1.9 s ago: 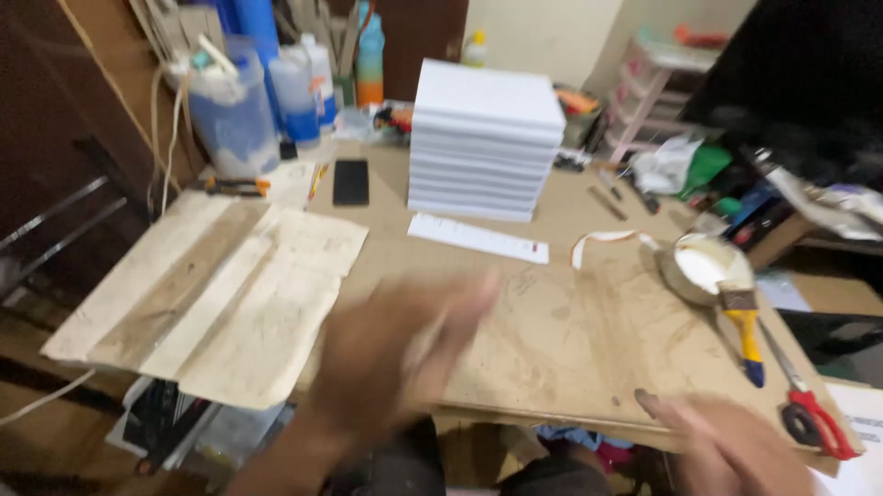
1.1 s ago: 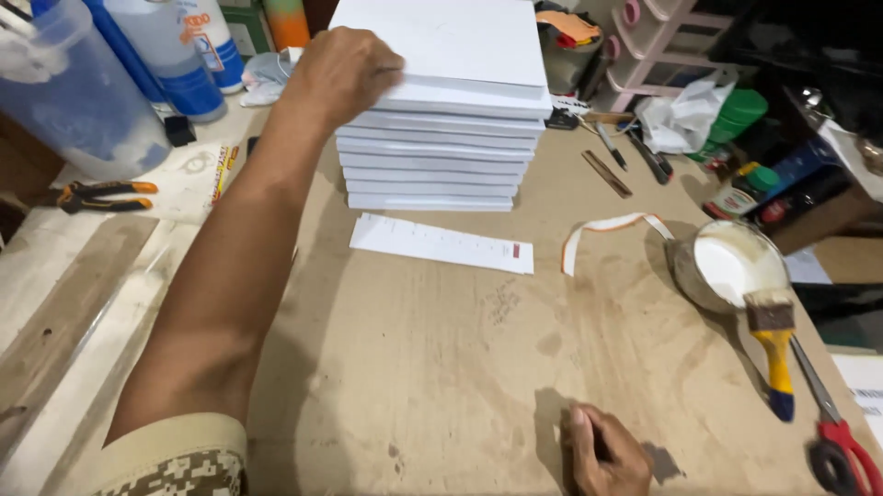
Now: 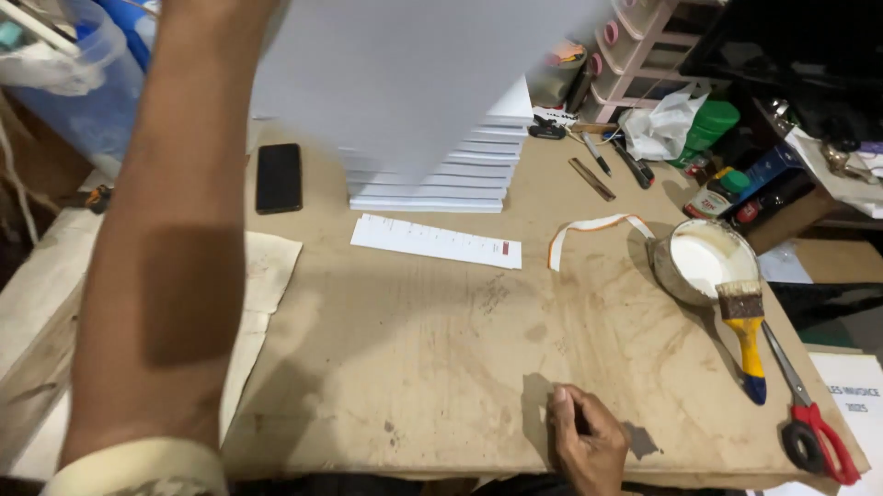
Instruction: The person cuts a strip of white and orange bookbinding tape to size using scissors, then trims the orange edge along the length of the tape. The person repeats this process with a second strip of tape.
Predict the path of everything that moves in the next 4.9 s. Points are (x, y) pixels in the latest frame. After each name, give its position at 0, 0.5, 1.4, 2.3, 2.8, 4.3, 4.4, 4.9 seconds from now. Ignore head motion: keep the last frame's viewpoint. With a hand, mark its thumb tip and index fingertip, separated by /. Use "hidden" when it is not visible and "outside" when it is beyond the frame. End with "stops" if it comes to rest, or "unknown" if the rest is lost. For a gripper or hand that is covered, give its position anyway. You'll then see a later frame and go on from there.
white paper book block: (414, 72) (422, 401) stops
long white and orange tape strip: (596, 223) (596, 223) (596, 223) (489, 439) outside outside outside outside
scissors with red and black handles: (803, 406) (803, 406) (803, 406) (803, 406) (803, 406) (813, 433) (823, 472) outside
left hand: (447, 38)/(435, 29) (516, 293)/(508, 271) (355, 478)/(327, 437) (458, 466)/(489, 460) outside outside outside outside
right hand: (563, 394)/(556, 392) (595, 398)/(583, 406) (571, 354)/(562, 344) outside unknown

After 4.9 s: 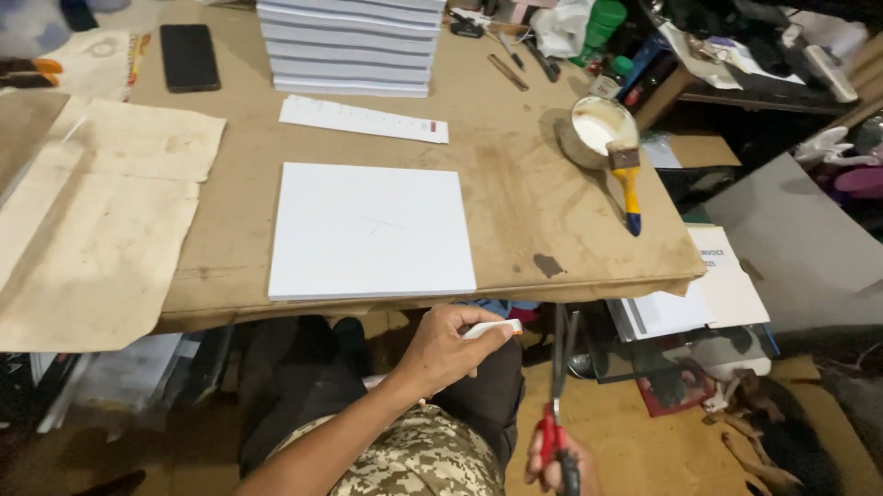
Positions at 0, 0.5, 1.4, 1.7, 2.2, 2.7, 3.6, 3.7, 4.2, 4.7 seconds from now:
long white and orange tape strip: (490, 328) (482, 336) (481, 339) (482, 341) (477, 336) (471, 334) (468, 338) (467, 338) (464, 337) (466, 345)
scissors with red and black handles: (553, 411) (517, 406) (519, 410) (519, 410) (517, 411) (517, 410) (512, 417) stops
left hand: (510, 325)/(516, 335) (502, 334)/(505, 348) (504, 338)/(506, 352) (506, 337)/(508, 351) (498, 333)/(503, 340) (492, 332)/(495, 347) (488, 339)/(493, 339) (487, 338)/(493, 340) (485, 337)/(489, 344) (486, 345)/(489, 348)
right hand: (559, 437)/(539, 424) (512, 442)/(506, 446) (506, 449)/(507, 455) (508, 449)/(507, 460) (502, 450)/(507, 458) (510, 453)/(510, 461) (502, 453)/(506, 469) (501, 455)/(506, 472) stops

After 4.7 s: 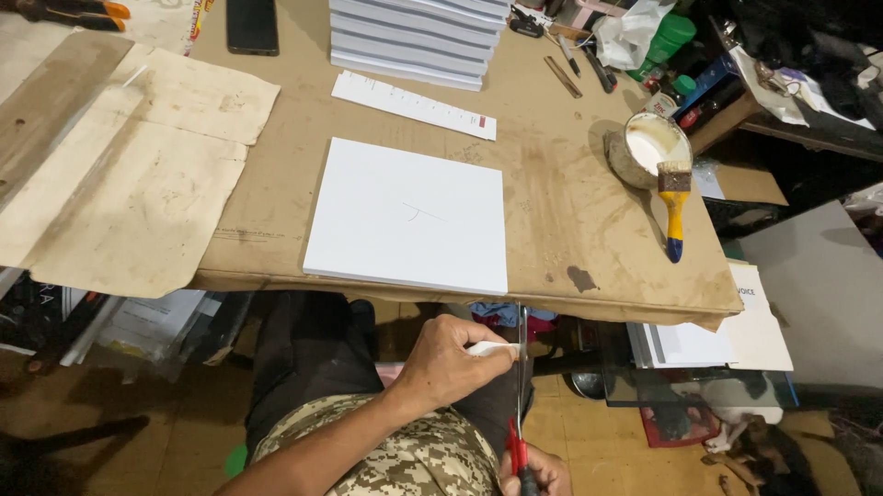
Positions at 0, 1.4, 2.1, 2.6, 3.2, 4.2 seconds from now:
long white and orange tape strip: (490, 349) (482, 342) (515, 310) (532, 312) (508, 318) (495, 341)
scissors with red and black handles: (517, 427) (588, 242) stops
left hand: (514, 352)/(514, 355) (487, 350)/(491, 336) (359, 292)/(334, 245) (381, 318)/(370, 282) (486, 292)/(495, 285) (492, 296)/(504, 301)
right hand: (501, 463)/(504, 484) (515, 345)/(507, 318) (524, 287)/(508, 286) (531, 318)/(522, 306) (512, 326)/(505, 315) (497, 316)/(483, 314)

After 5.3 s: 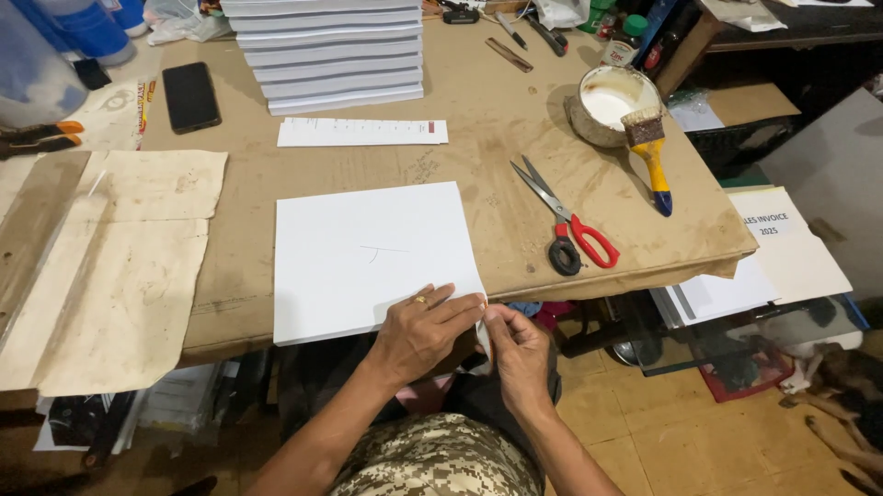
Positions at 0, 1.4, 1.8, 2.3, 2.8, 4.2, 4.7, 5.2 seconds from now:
long white and orange tape strip: (484, 340) (483, 339) (480, 331) (477, 341) (472, 348) (464, 242) (463, 248) (467, 251)
scissors with red and black handles: (567, 219) (567, 219) (567, 219) (567, 219) (567, 219) (605, 280) (443, 361) (423, 345)
left hand: (465, 308)/(481, 309) (467, 311)/(483, 308) (461, 332)/(471, 314) (455, 343)/(452, 343) (446, 346)/(442, 352) (354, 273)/(362, 279) (352, 280)/(360, 284) (357, 284)/(365, 286)
right hand: (489, 311)/(479, 313) (489, 314)/(483, 316) (490, 328)/(485, 331) (469, 348)/(466, 344) (466, 354)/(462, 349) (600, 316)/(602, 315) (452, 396)/(452, 413) (417, 376)/(437, 395)

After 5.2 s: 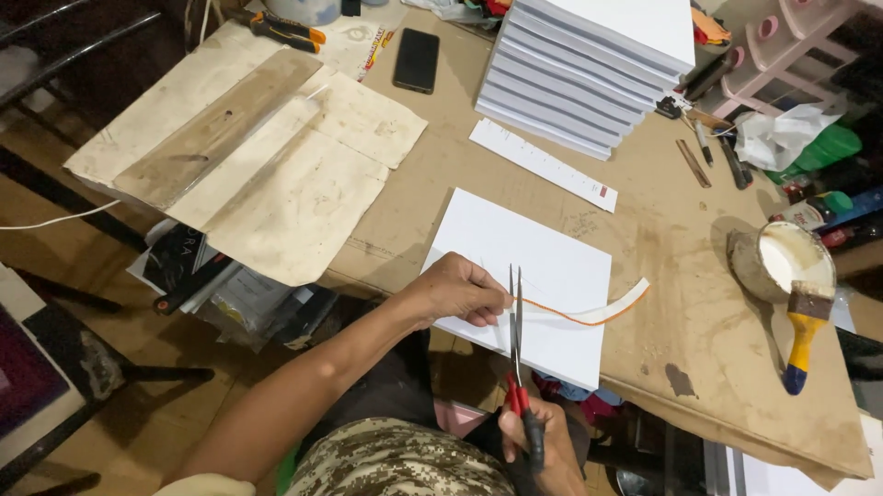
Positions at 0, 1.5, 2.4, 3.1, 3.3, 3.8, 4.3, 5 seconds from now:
long white and orange tape strip: (582, 317) (582, 320) (602, 322) stops
scissors with red and black handles: (516, 382) (511, 387) (692, 390) (706, 363) (700, 352) stops
small snippet of white and orange tape: hidden hidden (509, 309) (538, 328) (562, 350) (589, 386) (577, 372) (590, 401)
left hand: (509, 301)/(507, 304) (504, 313)/(504, 320) (510, 308)/(507, 315) (535, 322)/(527, 331) (553, 347)/(550, 349) (589, 382)/(580, 391) (574, 377)/(567, 385) (593, 407)/(577, 422)
right hand: (498, 407)/(504, 434) (491, 417)/(514, 445) (658, 400)/(681, 403) (684, 367)/(695, 342) (671, 362)/(687, 328) (682, 364)/(678, 331) (581, 389)/(580, 375) (607, 408)/(593, 394)

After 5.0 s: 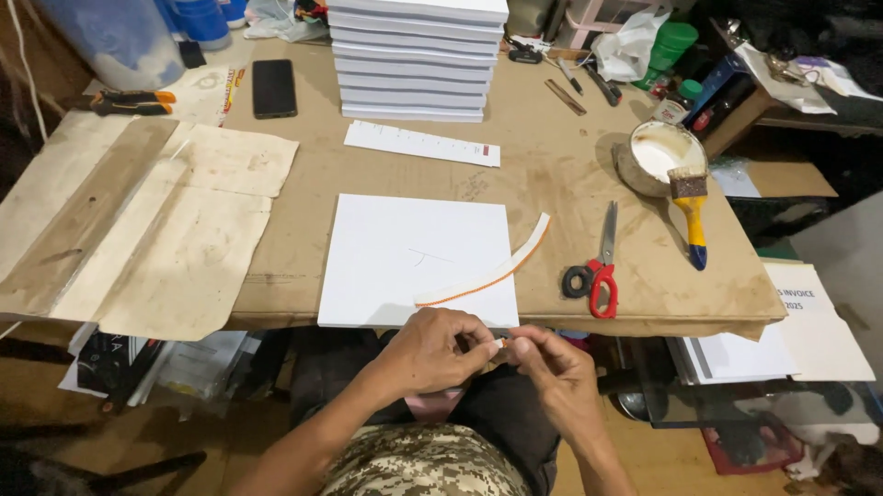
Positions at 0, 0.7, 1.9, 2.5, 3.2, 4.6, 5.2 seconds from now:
long white and orange tape strip: (494, 276) (494, 276) (494, 276) (494, 276) (499, 278) (343, 294) (341, 307)
small snippet of white and orange tape: (499, 342) (525, 328) (522, 319) (532, 321) hidden (474, 299) (474, 299)
left hand: (497, 346)/(490, 365) (488, 311)/(497, 307) (500, 313)/(515, 319) (495, 339)/(495, 303) (427, 310)/(426, 312) (390, 354)/(398, 312) (434, 347)/(428, 298)
right hand: (518, 343)/(507, 335) (535, 332)/(530, 328) (529, 327)/(524, 321) (544, 324)/(539, 322) (508, 308)/(507, 311) (473, 333)/(457, 332) (448, 350)/(447, 360)

